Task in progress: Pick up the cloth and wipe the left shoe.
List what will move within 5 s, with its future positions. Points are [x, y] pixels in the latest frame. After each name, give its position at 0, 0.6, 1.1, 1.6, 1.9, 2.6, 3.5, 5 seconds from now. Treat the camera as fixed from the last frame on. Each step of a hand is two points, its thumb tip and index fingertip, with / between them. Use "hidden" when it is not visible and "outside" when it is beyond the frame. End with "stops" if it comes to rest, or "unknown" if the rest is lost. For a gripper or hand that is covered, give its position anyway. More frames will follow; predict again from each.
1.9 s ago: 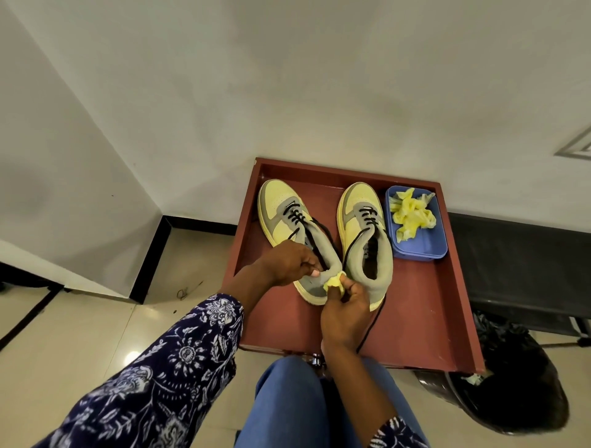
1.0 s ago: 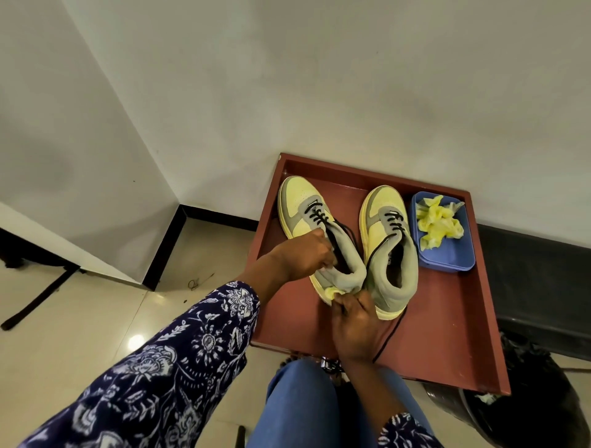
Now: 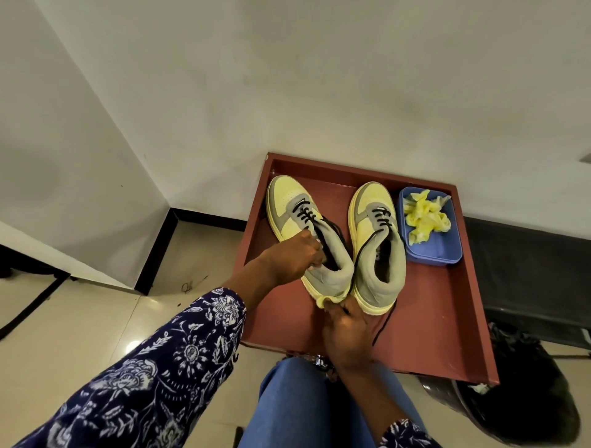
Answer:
yellow and grey sneaker: [307, 237] [308, 236] [309, 234] [308, 234] [302, 237] [292, 237] [298, 243] [305, 247]
small crumpled yellow cloth: [330, 300] [341, 291] [320, 290] [333, 303] [325, 302] [321, 288] [322, 260] [325, 255]
left hand: [307, 257]/[313, 265] [331, 277]/[326, 275] [334, 277]/[320, 278] [346, 282]/[329, 266] [330, 284]/[315, 273] [315, 283]/[300, 273] [304, 292]/[294, 289] [317, 295]/[307, 294]
right hand: [331, 317]/[325, 305] [341, 299]/[344, 293] [320, 293]/[317, 292] [327, 306]/[329, 305] [328, 300]/[328, 297] [319, 292]/[316, 276] [320, 264]/[315, 252] [326, 260]/[322, 248]

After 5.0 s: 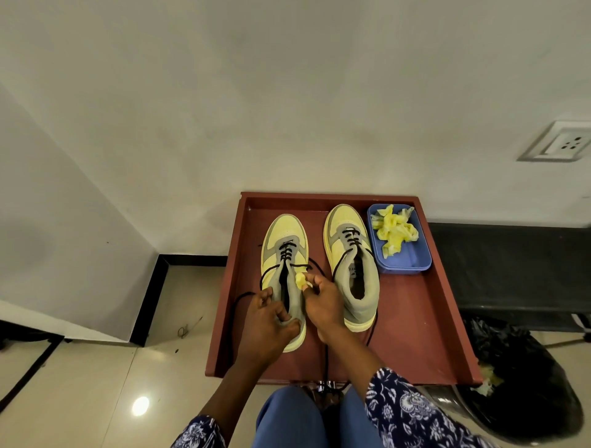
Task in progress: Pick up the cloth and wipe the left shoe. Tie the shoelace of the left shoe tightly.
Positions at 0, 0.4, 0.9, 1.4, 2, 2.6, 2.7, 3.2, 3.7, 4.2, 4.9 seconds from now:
yellow and grey sneaker: [284, 276] [285, 278] [284, 277] [284, 277] [284, 277] [284, 277] [284, 277] [284, 277] [284, 277] [284, 277] [280, 296]
small crumpled yellow cloth: [302, 281] [305, 318] [312, 298] [373, 248] [404, 242] [398, 250] [398, 247] [401, 256] stops
black shoelace: [286, 253] [286, 253] [286, 253] [286, 253] [286, 253] [286, 253] [286, 253] [286, 253] [285, 257] [284, 256] [286, 267]
left hand: [297, 321]/[287, 322] [297, 318]/[288, 320] [325, 288]/[321, 279] [372, 251]/[373, 247] [394, 248]/[397, 242] [403, 266]/[400, 268] [402, 261]/[401, 259] [335, 242]/[339, 230] [277, 259]/[269, 271] [274, 251]/[267, 267] [270, 257]/[265, 277]
right hand: [304, 285]/[299, 275] [302, 324]/[297, 311] [317, 300]/[317, 291] [377, 254]/[375, 250] [415, 250]/[410, 244] [412, 256]/[404, 253] [411, 249]/[402, 244] [345, 233]/[334, 230] [296, 258]/[299, 270] [298, 246]/[303, 258] [296, 237]/[298, 239]

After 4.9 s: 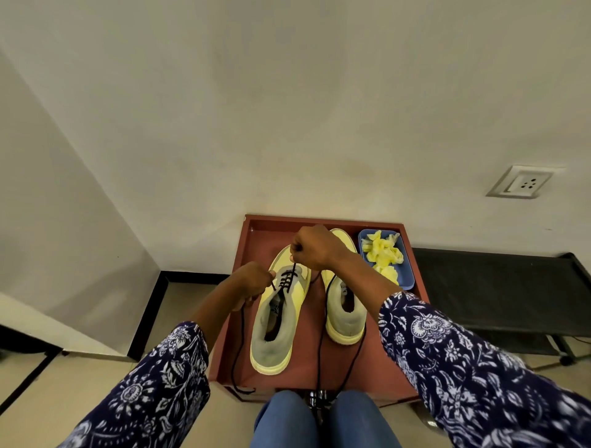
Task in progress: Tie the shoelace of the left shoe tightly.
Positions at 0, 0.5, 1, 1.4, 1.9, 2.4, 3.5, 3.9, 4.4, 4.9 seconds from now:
black shoelace: [286, 281] [285, 281] [285, 281] [285, 279] [290, 279] [288, 263] [292, 213] [295, 211] [297, 205] [297, 205]
left hand: [273, 272]/[268, 289] [270, 273]/[270, 290] [275, 261]/[272, 279] [279, 249]/[275, 267] [281, 233]/[280, 253] [285, 193]/[280, 208] [285, 47]/[280, 42] [294, 22]/[281, 4] outside outside
right hand: [296, 255]/[298, 257] [290, 238]/[294, 231] [288, 228]/[290, 221] [300, 211]/[298, 211] [302, 208]/[303, 209] [284, 171]/[285, 167] [303, 18]/[284, 5] [307, 13]/outside outside outside

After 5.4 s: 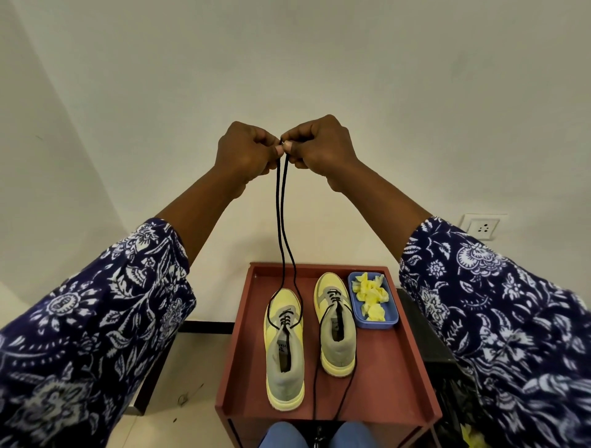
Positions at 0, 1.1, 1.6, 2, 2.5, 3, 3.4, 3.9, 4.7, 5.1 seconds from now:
black shoelace: [285, 254] [284, 324] [285, 323] [285, 324] [284, 313] stops
left hand: [280, 149]/[280, 151] [251, 319]/[247, 326] [276, 326]/[273, 329] [267, 332]/[266, 332] [282, 316]/[285, 318] [287, 318]/[287, 326] [282, 317]/[284, 321] [283, 327]/[284, 318] [275, 320]/[280, 316] [277, 323]/[277, 319]
right hand: [290, 147]/[283, 146] [301, 312]/[302, 317] [296, 322]/[296, 330] [301, 332]/[302, 329] [283, 311]/[281, 315] [284, 311]/[278, 308] [292, 321]/[290, 322] [293, 320]/[290, 324] [292, 317]/[284, 303] [289, 317]/[286, 307]

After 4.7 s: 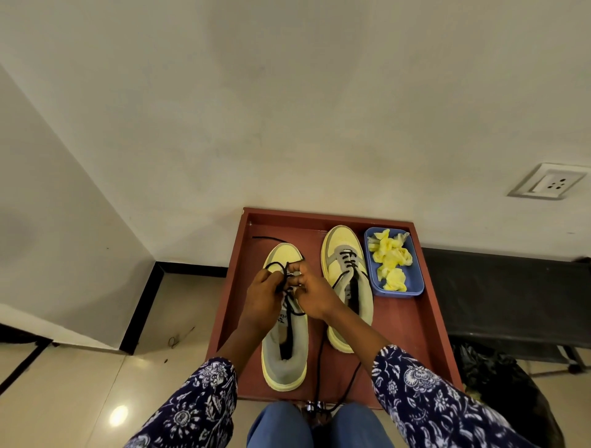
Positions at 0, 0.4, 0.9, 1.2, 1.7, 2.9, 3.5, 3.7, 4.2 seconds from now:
right hand: [297, 287]/[288, 268] [294, 287]/[289, 273] [288, 283]/[287, 280] [291, 293]/[292, 284] [317, 265]/[321, 258] [305, 261]/[308, 268] [303, 283]/[303, 262] [297, 297]/[282, 286] [298, 298]/[295, 294]

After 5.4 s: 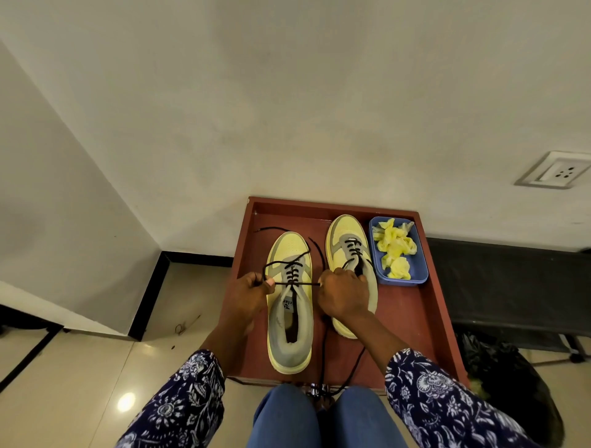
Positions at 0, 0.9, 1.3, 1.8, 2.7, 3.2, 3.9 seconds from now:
left hand: [272, 279]/[273, 285] [280, 279]/[284, 277] [275, 283]/[283, 280] [278, 285]/[277, 286] [284, 264]/[292, 277] [284, 271]/[294, 260] [287, 273]/[289, 270]
right hand: [325, 287]/[324, 280] [306, 281]/[304, 277] [308, 282]/[305, 276] [304, 285]/[308, 278] [298, 275]/[300, 288] [298, 276]/[289, 267] [295, 277]/[304, 269]

